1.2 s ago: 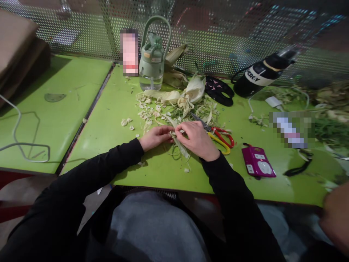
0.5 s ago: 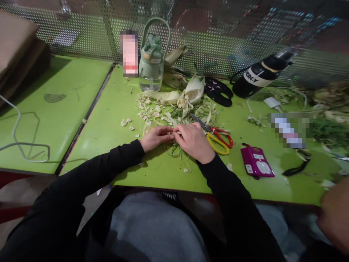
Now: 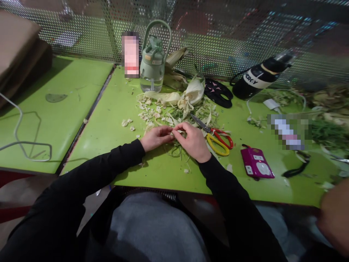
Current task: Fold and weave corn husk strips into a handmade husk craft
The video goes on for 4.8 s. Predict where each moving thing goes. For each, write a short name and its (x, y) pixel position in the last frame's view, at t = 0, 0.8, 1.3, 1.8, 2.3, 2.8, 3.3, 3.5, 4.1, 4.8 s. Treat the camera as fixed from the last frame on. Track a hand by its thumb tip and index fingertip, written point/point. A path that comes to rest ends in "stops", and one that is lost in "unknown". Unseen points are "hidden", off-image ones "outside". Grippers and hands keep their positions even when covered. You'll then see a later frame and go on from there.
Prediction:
knotted corn husk strips: (173, 134) (172, 126) (172, 128) (168, 126) (171, 128) (175, 131) (172, 128) (172, 127) (176, 139) (175, 135)
left hand: (174, 137)/(176, 133) (171, 124)/(172, 123) (175, 131)/(175, 125) (172, 124)/(173, 120) (171, 119)/(176, 125) (177, 126)/(178, 133) (173, 131)/(172, 124) (173, 129)/(171, 122) (183, 139)/(178, 145) (179, 131)/(180, 137)
right hand: (175, 130)/(174, 131) (166, 134)/(167, 139) (170, 140)/(173, 145) (157, 158)/(160, 164) (177, 127)/(178, 120) (183, 119)/(183, 123) (177, 135)/(181, 140) (181, 139)/(187, 143) (170, 129)/(173, 133) (178, 131)/(181, 136)

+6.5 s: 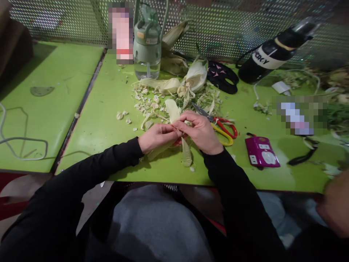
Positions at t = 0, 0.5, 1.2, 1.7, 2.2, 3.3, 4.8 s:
knotted corn husk strips: (178, 129) (168, 107) (172, 113) (173, 117) stops
left hand: (186, 135)/(182, 139) (168, 106)/(173, 100) (176, 112)/(176, 111) (177, 117)/(179, 116) (181, 120)/(183, 125) (179, 121)/(175, 118) (176, 118)/(178, 122)
right hand: (171, 122)/(177, 129) (161, 125)/(170, 128) (166, 133)/(173, 142) (179, 116)/(181, 121) (185, 120)/(185, 128) (179, 120)/(178, 127) (177, 114)/(175, 118)

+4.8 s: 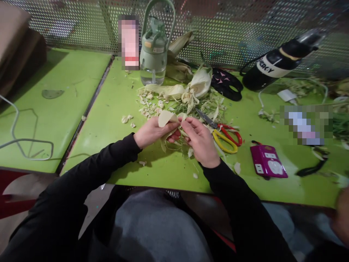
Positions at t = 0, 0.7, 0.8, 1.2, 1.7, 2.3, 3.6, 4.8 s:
knotted corn husk strips: (178, 124) (177, 126) (176, 122) (173, 123) (177, 123) (177, 124) (170, 123) (171, 115)
left hand: (180, 124)/(182, 128) (177, 124)/(182, 126) (174, 120)/(181, 121) (178, 122)/(179, 121) (175, 119)/(177, 120) (181, 126)/(178, 123) (171, 122)/(172, 119) (169, 114)/(166, 112)
right hand: (182, 121)/(179, 125) (186, 118)/(182, 122) (189, 117)/(187, 120) (172, 131)/(173, 138) (183, 123)/(184, 123) (178, 129)/(179, 123) (177, 130)/(177, 127) (179, 126)/(185, 117)

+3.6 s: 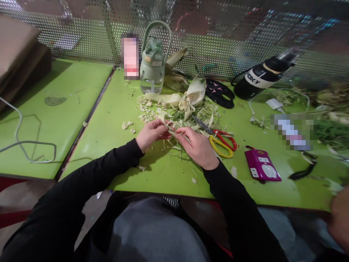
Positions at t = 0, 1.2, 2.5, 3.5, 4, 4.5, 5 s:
knotted corn husk strips: (168, 129) (169, 121) (176, 136) (179, 135) (177, 135) (181, 138) (177, 131)
left hand: (169, 128)/(170, 126) (167, 121)/(164, 119) (181, 149)/(178, 148) (182, 142)/(179, 140) (179, 134)/(176, 132) (185, 148)/(178, 146) (177, 131)/(172, 135)
right hand: (175, 136)/(175, 133) (176, 132)/(182, 123) (177, 134)/(177, 133) (186, 132)/(186, 131) (180, 148)/(184, 147) (180, 133)/(181, 132) (182, 130)/(183, 131)

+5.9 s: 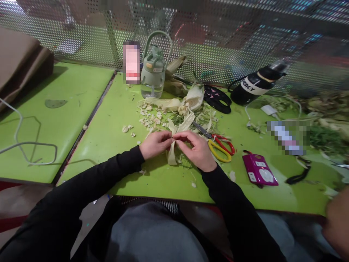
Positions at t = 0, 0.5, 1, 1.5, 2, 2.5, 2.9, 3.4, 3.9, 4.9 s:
knotted corn husk strips: (173, 139) (175, 135) (178, 139) (177, 147) (172, 141) (172, 141) (177, 140) (178, 141) (178, 140) (176, 142)
left hand: (175, 140)/(173, 144) (179, 129)/(176, 143) (181, 140)/(174, 149) (180, 143)/(177, 154) (174, 138)/(176, 148) (172, 136)/(175, 145) (176, 147)/(179, 145) (178, 146)/(178, 144) (178, 148)/(179, 146) (177, 144)/(178, 143)
right hand: (177, 140)/(173, 137) (177, 138)/(179, 137) (182, 132)/(181, 138) (194, 134)/(178, 138) (177, 141)/(177, 142) (176, 145)/(172, 143) (182, 140)/(182, 144) (181, 143)/(179, 145) (182, 142)/(180, 145) (179, 144)/(178, 144)

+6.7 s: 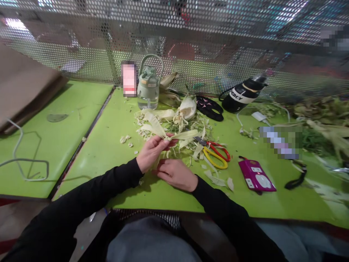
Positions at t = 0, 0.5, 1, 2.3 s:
knotted corn husk strips: (168, 139) (171, 143) (170, 151) (176, 155)
left hand: (172, 138)/(172, 135) (176, 147)/(170, 145) (175, 158)/(170, 156) (177, 154)/(181, 156)
right hand: (153, 172)/(158, 176) (179, 139)/(174, 147) (174, 143)/(176, 147) (180, 138)/(175, 147)

